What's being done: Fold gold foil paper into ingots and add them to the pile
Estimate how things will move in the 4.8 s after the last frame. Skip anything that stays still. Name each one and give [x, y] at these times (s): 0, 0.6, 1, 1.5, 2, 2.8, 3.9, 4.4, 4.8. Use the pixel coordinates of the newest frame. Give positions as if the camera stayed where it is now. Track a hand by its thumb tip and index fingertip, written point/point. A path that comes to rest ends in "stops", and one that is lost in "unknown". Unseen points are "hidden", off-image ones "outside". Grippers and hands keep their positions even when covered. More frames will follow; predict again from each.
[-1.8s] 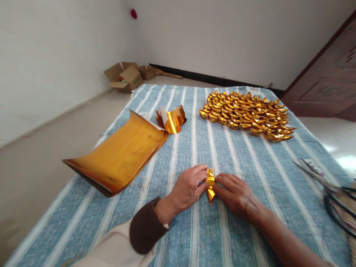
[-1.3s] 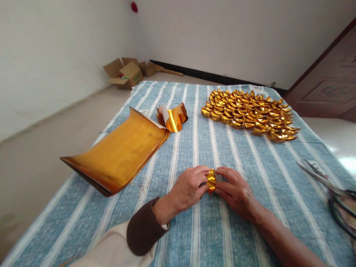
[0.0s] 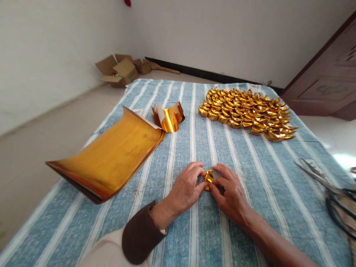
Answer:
left hand: [205, 183]/[206, 178] [205, 179]/[207, 179] [204, 177]/[208, 179] stops

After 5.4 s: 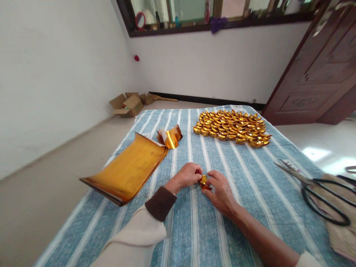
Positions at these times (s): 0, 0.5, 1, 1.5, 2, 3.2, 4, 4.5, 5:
small folded gold foil piece: [204, 181] [191, 173] [189, 174] [190, 173] [190, 173] [191, 173] [188, 173] stops
left hand: [200, 179]/[203, 180] [191, 171]/[191, 174] [189, 173]/[188, 174] [190, 174]/[189, 175] [190, 174]/[189, 174] [191, 176]/[193, 173] [189, 174]/[190, 171] [188, 173]/[186, 171] [186, 172]/[185, 173]
right hand: [206, 189]/[205, 188] [194, 180]/[196, 182] [191, 177]/[195, 181] [192, 177]/[196, 182] [192, 176]/[195, 180] [190, 178]/[194, 183] [191, 178]/[192, 173] [192, 175]/[191, 176] [191, 174]/[192, 174]

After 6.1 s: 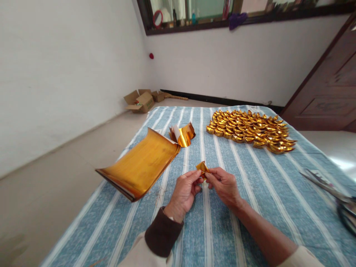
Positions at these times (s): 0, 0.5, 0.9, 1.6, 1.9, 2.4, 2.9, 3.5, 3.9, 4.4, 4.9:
right hand: [205, 175]/[204, 174] [205, 177]/[202, 170] [206, 180]/[200, 175] [206, 182]/[201, 177] [207, 182]/[202, 178] [208, 181]/[204, 181] [210, 180]/[204, 178] stops

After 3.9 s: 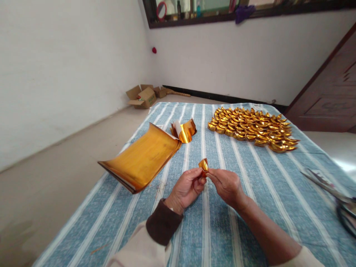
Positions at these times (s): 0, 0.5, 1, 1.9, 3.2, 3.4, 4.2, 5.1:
left hand: [203, 169]/[205, 171] [203, 169]/[205, 171] [204, 169]/[205, 170] [198, 167]/[201, 166] [200, 168]/[204, 166] [201, 168]/[202, 167] [202, 169]/[204, 168] [204, 169]/[206, 168]
right hand: [209, 175]/[205, 176] [209, 175]/[203, 172] [209, 174]/[203, 172] [209, 174]/[204, 172] [211, 172]/[206, 168] [210, 174]/[206, 168] [208, 176]/[203, 170] [209, 175]/[203, 178]

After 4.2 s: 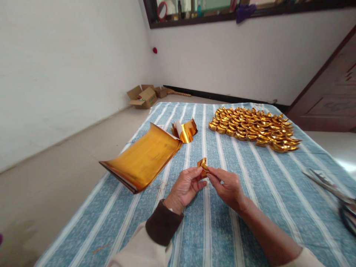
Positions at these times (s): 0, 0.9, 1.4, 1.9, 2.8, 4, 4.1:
right hand: [209, 176]/[204, 170] [210, 175]/[204, 178] [209, 174]/[204, 177] [209, 175]/[202, 171] [209, 173]/[205, 175] stops

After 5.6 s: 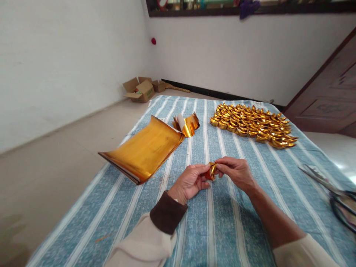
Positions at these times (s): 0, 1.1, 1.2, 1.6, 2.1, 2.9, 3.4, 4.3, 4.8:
small folded gold foil piece: [212, 171] [205, 163] [204, 161] [206, 161] stops
left hand: [212, 166]/[215, 169] [204, 160]/[206, 161] [202, 158]/[204, 160] [206, 161]/[208, 160] [204, 161]/[209, 160] [212, 163]/[214, 164] [211, 165]/[212, 165] [212, 164]/[212, 164] [210, 165]/[213, 162]
right hand: [216, 165]/[213, 165] [214, 166]/[212, 165] [211, 169]/[209, 167] [212, 168]/[208, 168] [215, 169]/[208, 163] [216, 169]/[209, 164] [215, 169]/[209, 162] [211, 167]/[207, 162] [213, 168]/[207, 168]

